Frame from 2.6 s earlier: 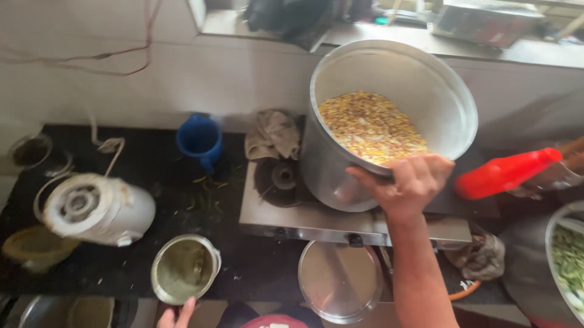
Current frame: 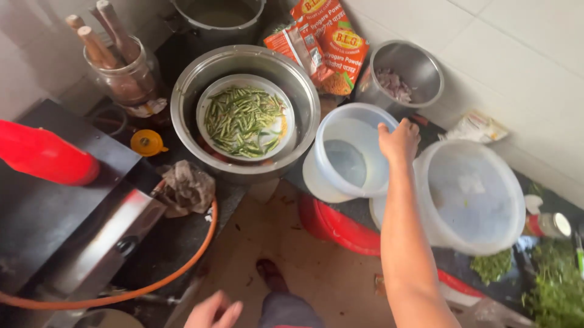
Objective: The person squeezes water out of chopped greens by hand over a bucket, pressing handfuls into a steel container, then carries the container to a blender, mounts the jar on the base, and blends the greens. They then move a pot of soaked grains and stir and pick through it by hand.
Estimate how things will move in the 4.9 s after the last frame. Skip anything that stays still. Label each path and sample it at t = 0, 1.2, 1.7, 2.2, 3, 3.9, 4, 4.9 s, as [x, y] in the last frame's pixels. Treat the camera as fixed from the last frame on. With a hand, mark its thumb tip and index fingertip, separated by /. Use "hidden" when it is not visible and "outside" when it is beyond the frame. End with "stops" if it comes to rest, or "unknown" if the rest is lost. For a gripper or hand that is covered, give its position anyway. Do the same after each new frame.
translucent plastic bucket: [351, 153] [359, 164] [280, 238] outside outside hidden hidden hidden
right hand: [384, 122]/[400, 119] [370, 132]/[381, 135] unknown

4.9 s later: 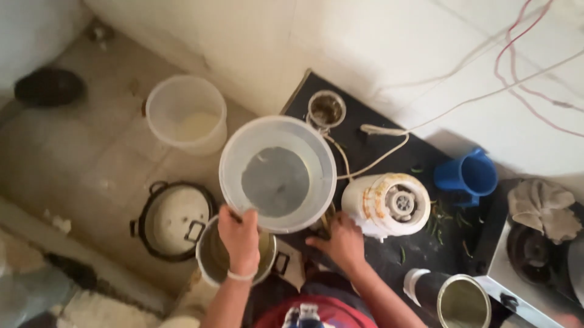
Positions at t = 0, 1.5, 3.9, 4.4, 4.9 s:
translucent plastic bucket: [277, 173] [279, 146] hidden hidden hidden
steel blender jar: [452, 299] [452, 299] [452, 299] [452, 299] [501, 284]
yellow-rimmed blender lid: [324, 221] [486, 228] outside stops
left hand: [252, 210]/[245, 215] [281, 200]/[289, 211] unknown
right hand: [309, 233]/[331, 215] [457, 248]/[466, 246] outside outside outside

